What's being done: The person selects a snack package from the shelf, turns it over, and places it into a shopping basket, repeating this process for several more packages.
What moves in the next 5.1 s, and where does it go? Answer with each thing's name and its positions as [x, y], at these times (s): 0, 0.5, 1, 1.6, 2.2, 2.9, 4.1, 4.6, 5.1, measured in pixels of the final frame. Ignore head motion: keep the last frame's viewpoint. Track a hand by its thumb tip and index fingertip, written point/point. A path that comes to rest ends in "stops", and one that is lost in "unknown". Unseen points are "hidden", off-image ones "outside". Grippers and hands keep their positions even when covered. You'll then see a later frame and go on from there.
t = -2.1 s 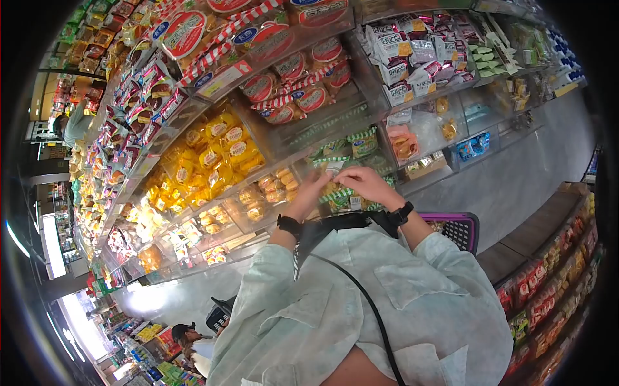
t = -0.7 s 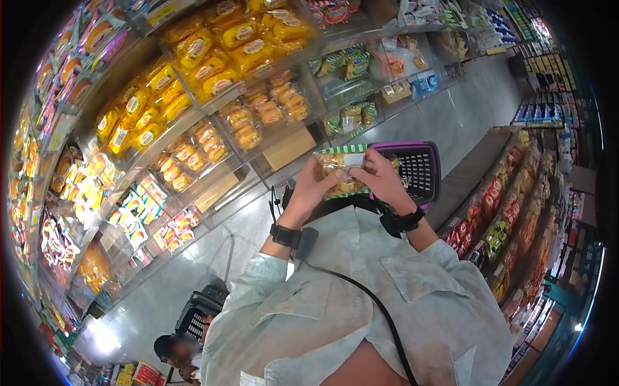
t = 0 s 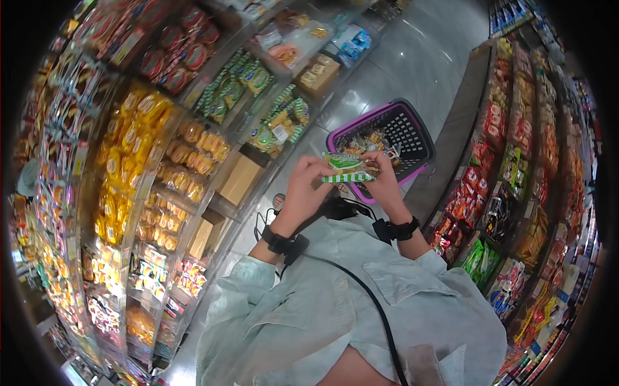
green striped snack package: [347, 168] [402, 164] [414, 164] hidden hidden hidden hidden hidden hidden
left hand: [332, 181]/[332, 173] [392, 175]/[391, 168] [407, 180]/[408, 170] [342, 193]/[339, 187] [290, 229]/[292, 222] [239, 257]/[241, 251] [110, 267]/[107, 260] [96, 247]/[104, 240] [112, 266]/[107, 258]
right hand: [356, 179]/[362, 158] [412, 165]/[410, 155] [428, 165]/[428, 155] [388, 161]/[384, 159] [328, 212]/[325, 206] [259, 238]/[257, 231] [136, 245]/[136, 242] [110, 241]/[104, 226] [113, 246]/[110, 236]

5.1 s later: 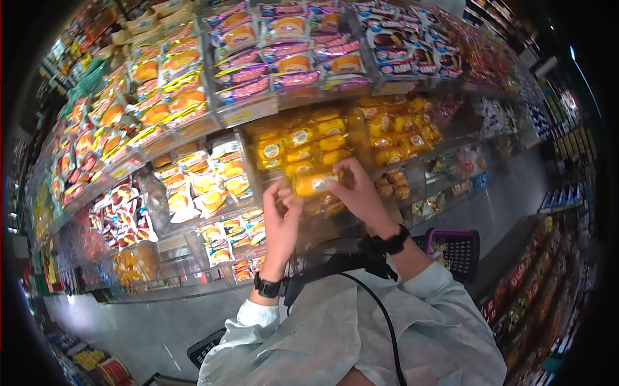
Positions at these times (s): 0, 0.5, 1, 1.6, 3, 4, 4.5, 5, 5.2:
yellow wrapped cake: [315, 183] [378, 246] [427, 252] [449, 255] [493, 259] hidden hidden hidden hidden
left hand: [298, 199]/[286, 182] [364, 254]/[362, 247] [429, 260]/[425, 256] [450, 256]/[447, 252] [499, 269]/[496, 260] [480, 266]/[475, 260] [448, 261]/[443, 254] [421, 248]/[414, 242] [423, 252]/[414, 248]
right hand: [328, 183]/[336, 171] [403, 244]/[400, 225] [454, 251]/[452, 237] [472, 256]/[471, 241] [504, 269]/[504, 265] [487, 251]/[485, 247] [459, 251]/[456, 247] [444, 240]/[439, 236] [441, 232]/[435, 229]

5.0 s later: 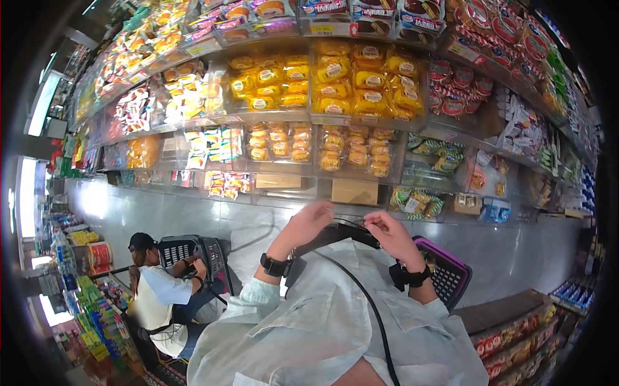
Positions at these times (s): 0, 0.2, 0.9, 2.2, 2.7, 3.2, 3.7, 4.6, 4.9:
yellow wrapped cake: [259, 103] [259, 103] [259, 103] [254, 98] [285, 174] [313, 232] [359, 301] [411, 303] [435, 319]
left hand: [331, 216]/[332, 208] [328, 221]/[326, 213] [321, 186]/[323, 181] [219, 101]/[215, 84] [248, 149]/[259, 136] [297, 207]/[311, 195] [353, 306]/[362, 298] [422, 299]/[423, 294] [437, 328]/[444, 319]
right hand: [370, 227]/[368, 219] [369, 215]/[366, 208] [383, 223]/[381, 218] [246, 100]/[257, 88] [271, 170]/[284, 161] [321, 249]/[331, 246] [382, 326]/[384, 326] [410, 331]/[413, 328] [428, 344]/[434, 343]

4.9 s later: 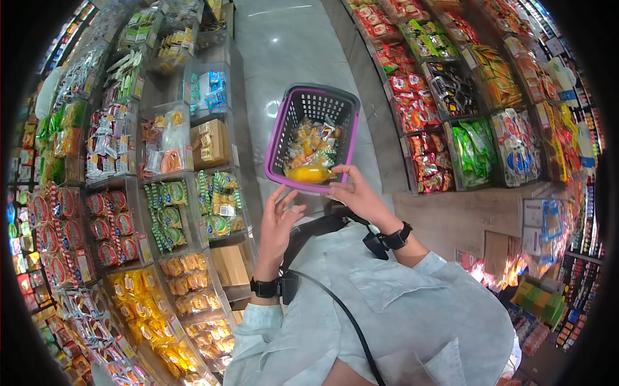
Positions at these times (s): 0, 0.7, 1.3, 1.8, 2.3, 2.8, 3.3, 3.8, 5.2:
left hand: [294, 206]/[287, 189] [278, 272]/[276, 264] [275, 321]/[274, 314] [274, 347]/[273, 342] [252, 356]/[251, 352] [247, 353]/[247, 349] [238, 355]/[238, 350] outside/[236, 385] outside
right hand: [333, 189]/[334, 174] [294, 198]/[287, 197] [285, 296]/[280, 293] [268, 344]/[265, 342] [236, 342]/[235, 341] [221, 318]/[221, 317] [221, 326]/[220, 324] [230, 372]/[229, 371] outside

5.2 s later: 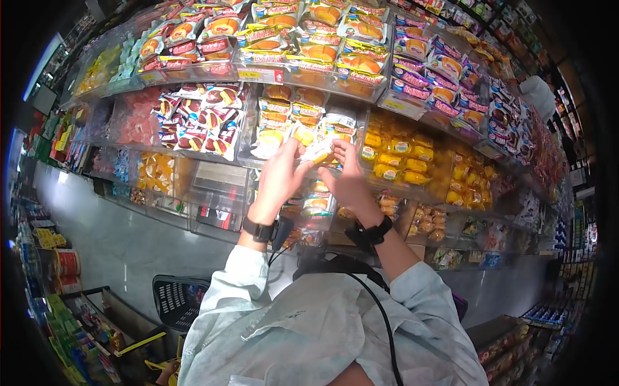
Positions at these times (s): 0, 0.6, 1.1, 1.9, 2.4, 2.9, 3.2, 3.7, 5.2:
white and yellow cake packet: [317, 151] [374, 256] [415, 298] [444, 308] [451, 308] [478, 327] hidden hidden hidden
left hand: [312, 164]/[297, 154] [371, 247]/[370, 239] [424, 295]/[419, 293] [455, 304]/[449, 302] [464, 299]/[459, 296] [488, 327]/[488, 321] [482, 337]/[481, 335] [478, 320]/[476, 317] [445, 312]/[443, 310]
right hand: [321, 169]/[340, 139] [395, 258]/[393, 248] [440, 304]/[441, 293] [462, 316]/[464, 307] [464, 319]/[467, 311] [484, 337]/[484, 335] [482, 349]/[482, 346] [485, 336]/[484, 333] [461, 308]/[459, 305]

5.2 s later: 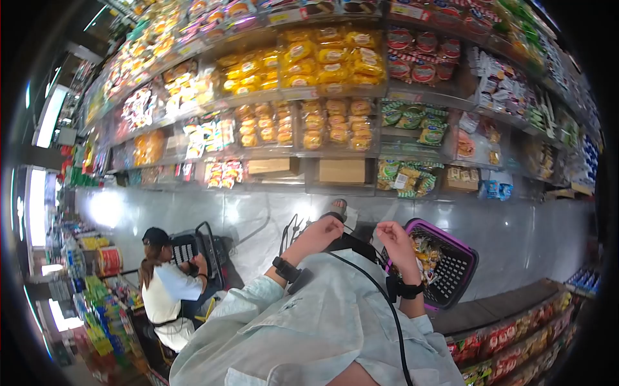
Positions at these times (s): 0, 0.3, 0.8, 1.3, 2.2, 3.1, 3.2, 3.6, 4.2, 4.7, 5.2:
white and yellow cake packet: hidden hidden hidden [203, 97] [203, 97] [203, 97] [202, 91] [210, 91] [192, 99] [211, 178] [270, 253]
left hand: [340, 231]/[340, 228] [334, 245]/[334, 241] [305, 236]/[306, 231] [249, 207]/[252, 205] [231, 169]/[235, 170] [185, 91]/[188, 87] [195, 89]/[198, 85] [198, 89]/[203, 89] [172, 97]/[174, 98] [194, 164]/[194, 166] [258, 242]/[263, 238]
right hand: [378, 231]/[379, 227] [368, 247]/[366, 240] [344, 238]/[345, 232] [269, 217]/[271, 209] [268, 172]/[262, 164] [177, 108]/[186, 96] [175, 98]/[191, 87] [190, 86]/[209, 80] [174, 110]/[187, 95] [201, 182]/[205, 167] [268, 272]/[276, 263]

